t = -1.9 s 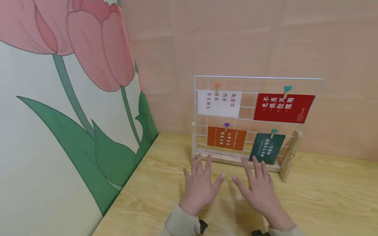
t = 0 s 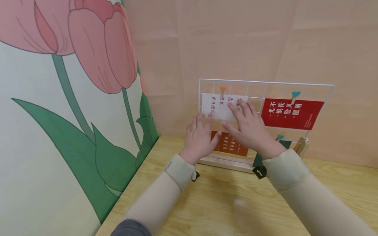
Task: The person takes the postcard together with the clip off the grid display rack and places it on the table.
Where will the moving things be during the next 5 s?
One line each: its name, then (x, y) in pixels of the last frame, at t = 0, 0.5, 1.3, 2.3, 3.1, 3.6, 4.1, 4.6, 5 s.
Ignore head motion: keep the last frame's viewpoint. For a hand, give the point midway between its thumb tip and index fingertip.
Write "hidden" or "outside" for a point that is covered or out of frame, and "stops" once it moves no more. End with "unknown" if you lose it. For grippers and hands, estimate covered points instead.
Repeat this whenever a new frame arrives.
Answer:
white postcard: (223, 107) (223, 107) (223, 107) (222, 108) (224, 111) (229, 131) (224, 168) (216, 197) (216, 215)
orange heart clip: (223, 92) (223, 92) (222, 90) (223, 95) (231, 97) (248, 125) (255, 162) (263, 193) hidden
left hand: (223, 122) (221, 116) (213, 108) (211, 106) (212, 108) (217, 121) (219, 151) (215, 177) (217, 192)
right hand: (233, 115) (231, 103) (228, 90) (229, 92) (239, 92) (254, 123) (259, 160) (265, 193) (268, 216)

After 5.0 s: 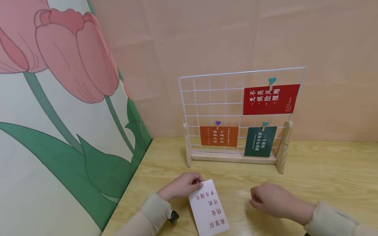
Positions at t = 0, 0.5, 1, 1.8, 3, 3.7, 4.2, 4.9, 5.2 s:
white postcard: (209, 208) (207, 218) stops
left hand: (209, 186) (210, 198) (210, 200) (229, 165) (253, 123) (264, 112) (261, 106) (260, 107) (258, 107)
right hand: (259, 203) (260, 215) (260, 219) (247, 168) (272, 105) (280, 83) (279, 80) stops

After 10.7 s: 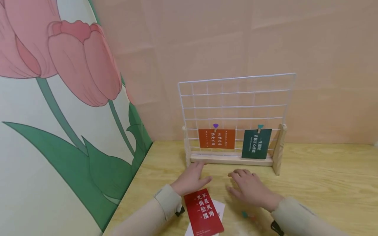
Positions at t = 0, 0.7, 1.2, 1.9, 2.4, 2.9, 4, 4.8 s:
orange postcard: (217, 138) (217, 138) (217, 138) (217, 138) (212, 138) (212, 139) (202, 160) (197, 193)
purple heart clip: (216, 127) (216, 127) (216, 127) (216, 127) (216, 128) (218, 127) (230, 141) (239, 191)
left hand: (216, 170) (214, 149) (216, 145) (216, 142) (212, 139) (212, 139) (198, 144) (203, 169)
right hand: (235, 183) (223, 143) (222, 131) (222, 126) (222, 126) (224, 125) (238, 141) (244, 191)

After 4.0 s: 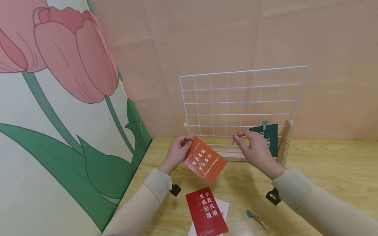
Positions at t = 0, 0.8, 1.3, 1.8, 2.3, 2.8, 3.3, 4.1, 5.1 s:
orange postcard: (205, 160) (200, 194) (204, 204) (203, 204) (205, 206) (211, 213) stops
purple heart clip: (234, 139) (244, 191) (246, 215) (246, 218) (247, 219) (250, 223) stops
left hand: (200, 141) (205, 168) (209, 180) (209, 184) (211, 187) (223, 166) (240, 157) (258, 150) (268, 145)
right hand: (242, 139) (249, 191) (254, 216) (254, 218) (254, 219) (251, 193) (257, 164) (265, 136) (269, 123)

